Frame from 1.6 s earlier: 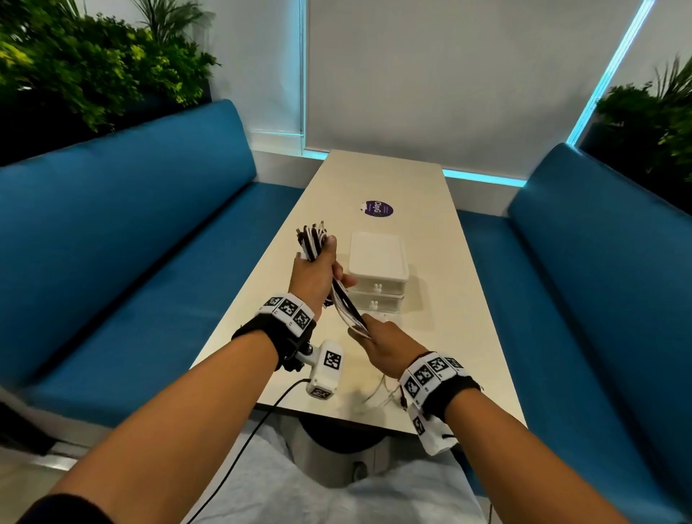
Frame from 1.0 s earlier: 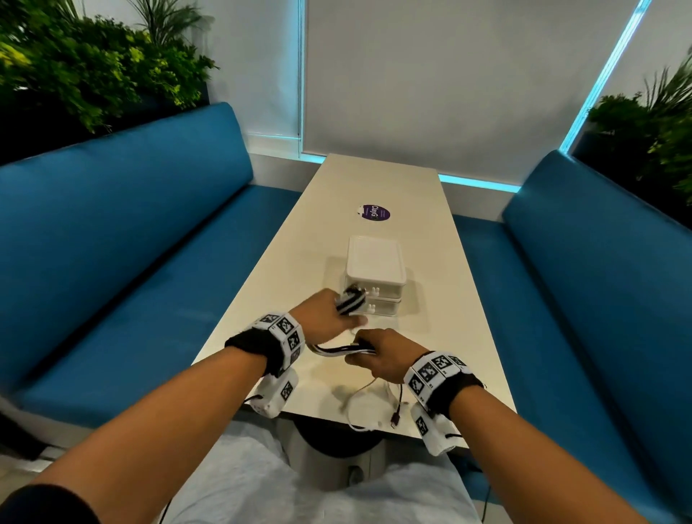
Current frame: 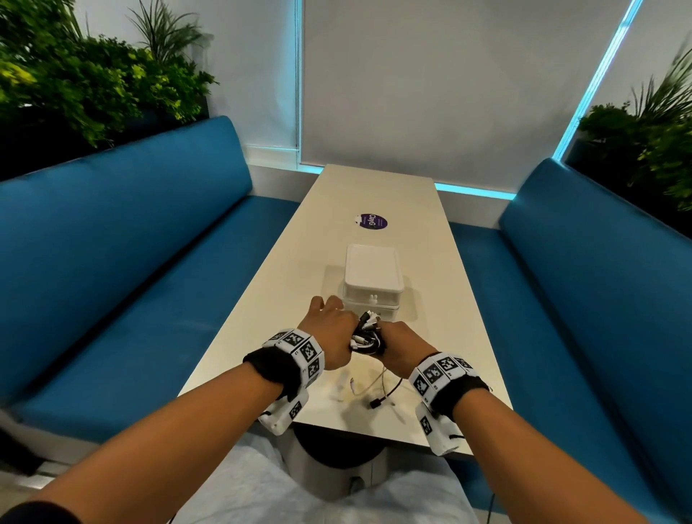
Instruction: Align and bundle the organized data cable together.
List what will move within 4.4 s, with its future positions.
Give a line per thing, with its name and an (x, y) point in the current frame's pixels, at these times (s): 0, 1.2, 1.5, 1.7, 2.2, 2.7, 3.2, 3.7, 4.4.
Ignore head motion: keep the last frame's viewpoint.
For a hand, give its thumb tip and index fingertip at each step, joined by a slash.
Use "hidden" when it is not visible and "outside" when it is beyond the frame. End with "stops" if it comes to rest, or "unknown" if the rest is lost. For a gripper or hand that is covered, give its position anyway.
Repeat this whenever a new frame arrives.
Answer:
bundle of black and white data cables: (367, 336) (343, 307) (349, 306) (347, 313) (361, 327) (349, 315) (335, 299) (350, 296) (355, 294)
left hand: (340, 345)/(349, 339) (351, 320)/(342, 328) (366, 316)/(364, 320) (372, 327)/(371, 319) (383, 354)/(382, 339) (363, 336)/(363, 321) (351, 304)/(350, 321) (375, 293)/(371, 303) (372, 297)/(367, 310)
right hand: (357, 348)/(362, 339) (372, 336)/(373, 333) (378, 316)/(374, 320) (368, 328)/(357, 313) (359, 298)/(345, 308) (365, 294)/(351, 291) (347, 351)/(356, 322) (351, 352)/(345, 356) (335, 352)/(344, 354)

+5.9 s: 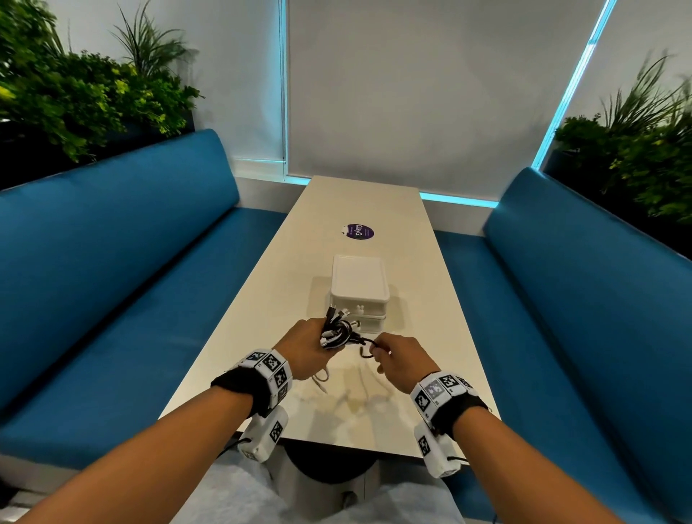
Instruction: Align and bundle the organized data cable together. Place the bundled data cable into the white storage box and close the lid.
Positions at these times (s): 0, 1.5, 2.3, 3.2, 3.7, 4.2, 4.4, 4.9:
bundle of black and white data cables: (338, 333) (352, 351) (345, 349) (353, 345) (342, 332) (349, 343) (353, 345) (351, 349)
left hand: (342, 341)/(335, 343) (332, 350)/(343, 338) (329, 360)/(330, 355) (334, 344)/(345, 330) (331, 334)/(336, 330) (339, 345)/(340, 347) (339, 350)/(342, 353) (342, 360)/(345, 359)
right hand: (375, 348)/(372, 355) (351, 376)/(353, 362) (351, 363)/(353, 342) (349, 362)/(354, 354) (349, 335)/(352, 334) (359, 342)/(361, 346) (359, 343)/(362, 346) (360, 350)/(357, 349)

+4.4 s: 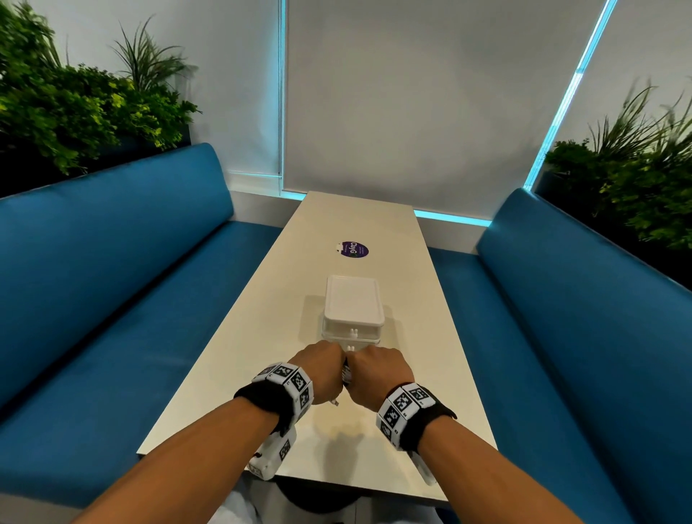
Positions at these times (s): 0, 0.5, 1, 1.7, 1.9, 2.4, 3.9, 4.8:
bundle of black and white data cables: (346, 373) (345, 377) (357, 314) (346, 320) (346, 321) (349, 324) (356, 366) (355, 366)
left hand: (331, 378)/(335, 381) (335, 388)/(337, 387) (338, 361)/(331, 368) (354, 371)/(337, 384) (348, 357)/(334, 368) (336, 365)/(333, 371) (337, 366)/(335, 330) (345, 360)/(344, 314)
right hand: (353, 371)/(356, 374) (353, 378)/(351, 376) (365, 327)/(366, 313) (355, 332)/(354, 322) (356, 335)/(355, 323) (357, 336)/(358, 325) (348, 380)/(364, 369) (368, 371)/(369, 371)

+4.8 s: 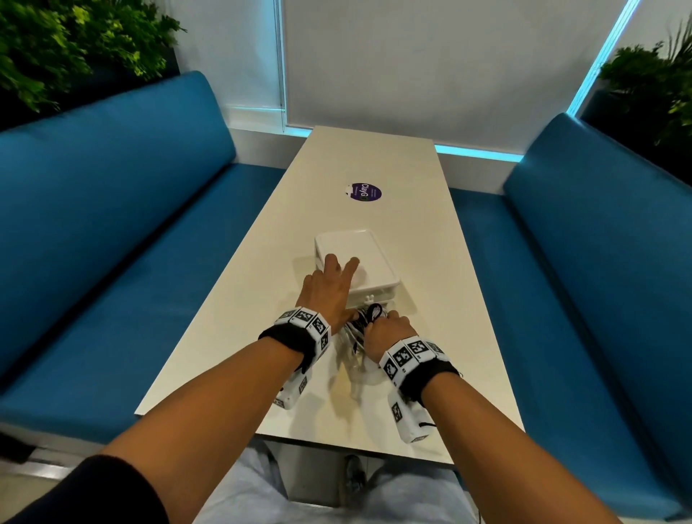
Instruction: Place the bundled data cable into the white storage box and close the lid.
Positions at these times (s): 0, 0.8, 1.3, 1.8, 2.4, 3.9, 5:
white storage box with clear drawers: (358, 267) (356, 266) (362, 268) (364, 269) (364, 269) (362, 269) (367, 286)
left hand: (352, 317)/(350, 267) (360, 317)/(354, 271) (360, 313)/(358, 272) (347, 315)/(359, 271) (342, 315)/(358, 271) (348, 315)/(357, 271) (341, 328)/(336, 278)
right hand: (377, 329)/(379, 328) (374, 338)/(375, 330) (380, 313)/(389, 306) (383, 338)/(371, 333) (380, 329)/(371, 322) (371, 316)/(370, 325) (375, 338)/(398, 323)

